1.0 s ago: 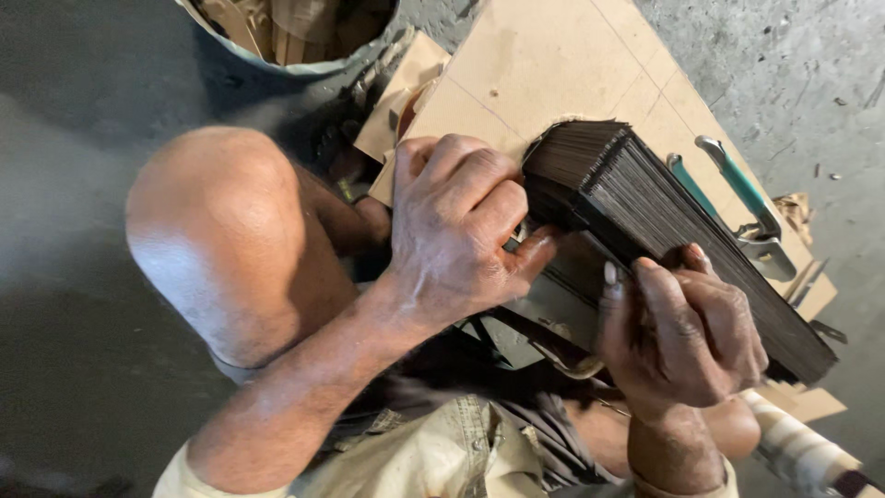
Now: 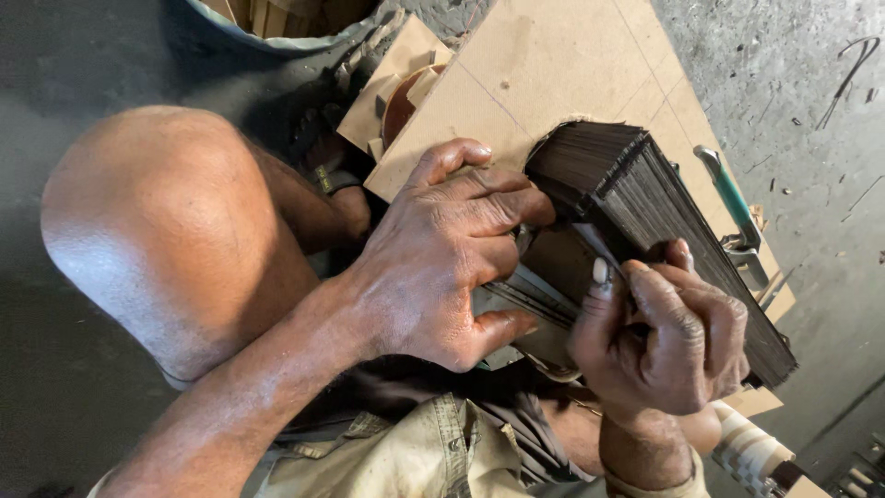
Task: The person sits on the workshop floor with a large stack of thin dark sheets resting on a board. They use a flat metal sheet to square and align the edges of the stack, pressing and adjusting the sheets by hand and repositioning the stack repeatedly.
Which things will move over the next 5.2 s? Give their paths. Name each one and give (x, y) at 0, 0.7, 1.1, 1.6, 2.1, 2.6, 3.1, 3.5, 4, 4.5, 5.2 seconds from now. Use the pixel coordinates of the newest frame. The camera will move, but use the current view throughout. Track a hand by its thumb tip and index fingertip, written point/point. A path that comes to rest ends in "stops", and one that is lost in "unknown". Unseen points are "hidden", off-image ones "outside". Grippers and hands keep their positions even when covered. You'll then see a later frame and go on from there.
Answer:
long thin metal sheet: (629, 285) (656, 324) (619, 312) (620, 321) (608, 306) (614, 315) (617, 315) (629, 320) (618, 315) (593, 345) hidden
bundle of grey mitred metal sheets: (539, 302) (539, 302) (539, 302) (539, 302) (539, 302) (539, 302) (539, 302) (539, 302) (539, 302) (540, 337) (552, 279)
left hand: (516, 333)/(497, 285) (582, 265)/(553, 215) (492, 237)/(481, 209) (515, 230)/(492, 194) (503, 233)/(468, 192) (480, 243)/(475, 211) (495, 241)/(501, 220) (528, 260)/(561, 263) (554, 280)/(564, 269) (536, 368)/(584, 335) unknown
right hand: (620, 277)/(631, 268) (624, 292)/(673, 287) (668, 352)/(697, 367) (658, 357)/(690, 377) (653, 351)/(689, 356) (662, 347)/(680, 349) (655, 344)/(669, 345) (667, 370)/(678, 356) (651, 372)/(657, 354) (581, 382)/(613, 370) (547, 316)/(563, 299)

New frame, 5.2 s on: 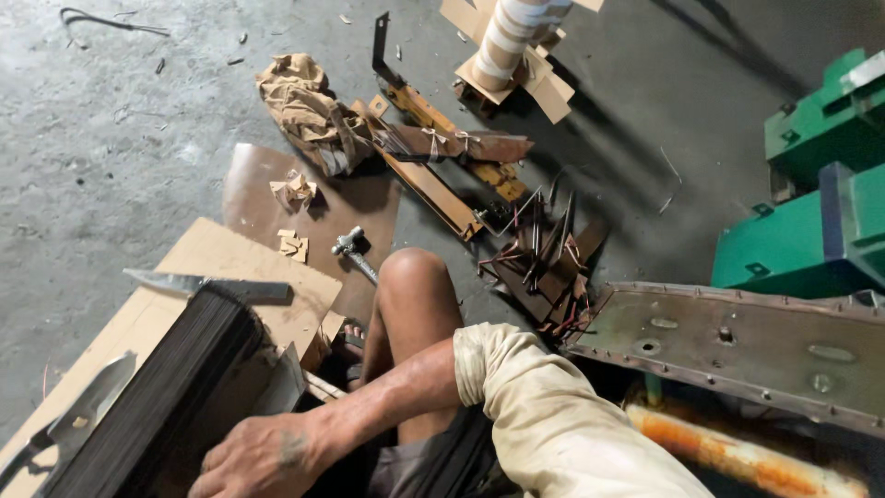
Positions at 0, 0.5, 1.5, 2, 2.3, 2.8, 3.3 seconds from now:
bundle of grey mitred metal sheets: (256, 429) (232, 456) outside outside (199, 486) (205, 486) (291, 459)

